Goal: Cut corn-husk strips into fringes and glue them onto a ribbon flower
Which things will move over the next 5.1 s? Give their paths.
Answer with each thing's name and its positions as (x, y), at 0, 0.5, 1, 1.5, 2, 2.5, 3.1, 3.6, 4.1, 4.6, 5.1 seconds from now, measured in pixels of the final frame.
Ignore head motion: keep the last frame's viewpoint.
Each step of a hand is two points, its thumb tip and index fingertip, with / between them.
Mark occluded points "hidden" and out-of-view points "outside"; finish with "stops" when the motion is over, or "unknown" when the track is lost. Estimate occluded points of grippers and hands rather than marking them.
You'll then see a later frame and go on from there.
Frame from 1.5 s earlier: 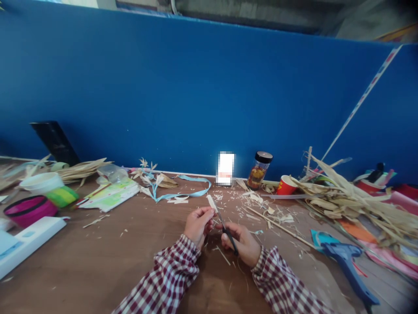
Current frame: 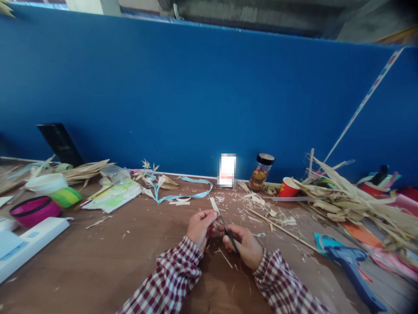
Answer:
black-handled scissors: (229, 235) (229, 235) (229, 234) (228, 234) (228, 235) (228, 234) (228, 234) (228, 234) (228, 234) (235, 224) (243, 222)
pale corn-husk strip: (215, 206) (214, 206) (214, 205) (213, 205) (215, 208) (215, 208) (214, 208) (214, 208) (214, 208) (216, 209) (228, 225)
left hand: (219, 212)/(217, 213) (218, 212)/(217, 213) (219, 212)/(217, 213) (215, 209)/(213, 210) (219, 212)/(216, 214) (218, 212)/(216, 214) (218, 212)/(217, 214) (218, 212)/(217, 215) (217, 212)/(216, 214) (219, 214)/(216, 215) (230, 226)/(224, 227)
right hand: (223, 238)/(218, 231) (223, 238)/(219, 231) (222, 238)/(219, 231) (222, 239)/(218, 231) (223, 237)/(218, 230) (222, 238)/(218, 231) (223, 238)/(218, 231) (223, 238)/(218, 231) (222, 238)/(219, 232) (227, 231)/(227, 218) (234, 225)/(235, 211)

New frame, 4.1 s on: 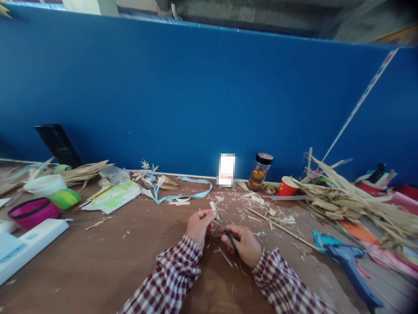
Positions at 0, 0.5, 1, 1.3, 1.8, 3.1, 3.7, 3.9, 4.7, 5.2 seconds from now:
black-handled scissors: (228, 234) (235, 224) (243, 221) (235, 226) (239, 224) (229, 235) stops
pale corn-husk strip: (214, 208) (215, 209) (228, 225) (224, 219) (227, 217) (212, 205) stops
left hand: (217, 212)/(216, 214) (219, 213)/(216, 214) (230, 225)/(224, 227) (227, 221)/(223, 224) (229, 223)/(226, 226) (215, 209)/(213, 210) stops
right hand: (222, 237)/(219, 232) (227, 230)/(227, 217) (233, 225)/(235, 211) (228, 231)/(227, 214) (229, 228)/(233, 207) (224, 237)/(218, 230) stops

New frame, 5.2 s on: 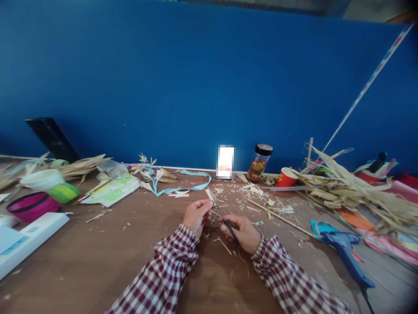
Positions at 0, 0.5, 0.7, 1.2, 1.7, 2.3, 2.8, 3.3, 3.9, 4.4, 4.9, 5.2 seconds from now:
black-handled scissors: (227, 223) (227, 223) (226, 223) (227, 223) (227, 224) (227, 223) (226, 223) (226, 223) (226, 223) (226, 223) (233, 216) (232, 217)
pale corn-husk strip: (210, 197) (210, 196) (209, 196) (211, 198) (211, 198) (212, 199) (211, 200) (213, 202) (213, 203) (213, 203) (211, 203) (187, 195)
left hand: (214, 202)/(212, 202) (213, 200)/(212, 201) (212, 200)/(211, 202) (215, 201)/(213, 204) (216, 202)/(215, 204) (215, 202)/(214, 205) (212, 199)/(211, 202) (215, 203)/(214, 205) (215, 202)/(214, 205) (215, 202)/(214, 206) (212, 201)/(210, 204) (189, 197)/(187, 196)
right hand: (221, 228)/(217, 222) (221, 227)/(217, 222) (221, 228)/(217, 223) (221, 228)/(217, 223) (221, 227)/(218, 222) (221, 227)/(218, 222) (221, 228)/(217, 223) (221, 227)/(217, 222) (221, 228)/(217, 222) (221, 227)/(218, 223) (228, 215)/(223, 212) (226, 217)/(222, 215)

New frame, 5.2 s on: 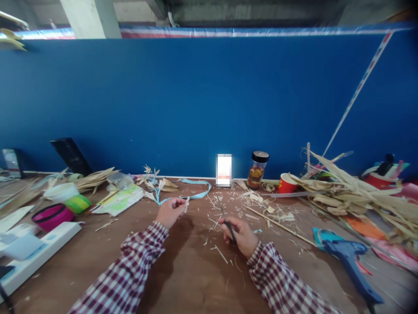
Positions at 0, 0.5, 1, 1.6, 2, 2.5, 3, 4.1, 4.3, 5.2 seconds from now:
pale corn-husk strip: (187, 204) (179, 201) (178, 201) hidden hidden hidden hidden hidden hidden hidden
pale corn-husk strip: hidden hidden hidden hidden hidden hidden hidden (185, 202) (185, 201) (209, 206)
left hand: (188, 205)/(187, 205) (174, 203)/(176, 203) (174, 205)/(176, 205) (172, 205)/(172, 207) (170, 195)/(171, 196) (172, 191)/(174, 192) (181, 207)/(182, 206) (181, 207)/(183, 209) (180, 208)/(182, 208) (211, 209)/(210, 207)

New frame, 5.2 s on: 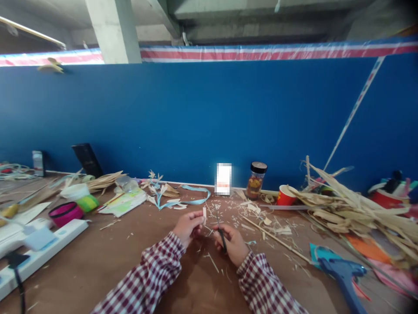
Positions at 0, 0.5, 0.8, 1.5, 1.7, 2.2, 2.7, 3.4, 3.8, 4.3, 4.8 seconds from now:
black-handled scissors: (221, 233) (223, 230) (224, 231) (217, 237) (214, 240) stops
pale corn-husk strip: (204, 214) (212, 227) (213, 230) (204, 217) (199, 213) (201, 214) stops
left hand: (206, 217)/(206, 215) (213, 227)/(211, 230) (214, 229)/(213, 233) (205, 220)/(204, 226) (201, 216)/(200, 221) (202, 217)/(202, 221) (204, 218)/(204, 223) stops
right hand: (215, 233)/(214, 230) (213, 235)/(216, 223) (215, 237)/(217, 225) (212, 237)/(211, 233) (208, 241)/(207, 239) stops

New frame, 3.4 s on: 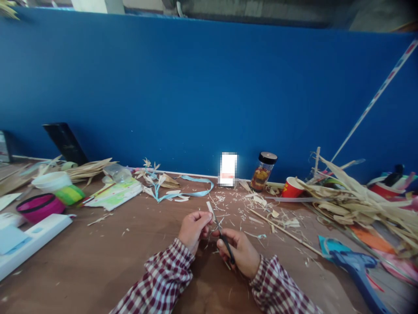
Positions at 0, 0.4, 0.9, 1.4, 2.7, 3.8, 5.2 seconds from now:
black-handled scissors: (223, 237) (223, 237) (222, 237) (223, 238) (224, 236) (235, 227) (235, 225)
pale corn-husk strip: (210, 209) (210, 209) (210, 209) (210, 209) (213, 212) (221, 226) (222, 218)
left hand: (213, 213)/(212, 219) (213, 213)/(212, 219) (213, 213)/(212, 219) (213, 213)/(212, 219) (216, 217)/(214, 224) (222, 225)/(218, 227) (224, 224)/(221, 228)
right hand: (217, 240)/(213, 235) (217, 240)/(213, 235) (218, 239)/(214, 236) (217, 239)/(213, 236) (217, 240)/(215, 237) (226, 232)/(227, 218) (226, 230)/(227, 218)

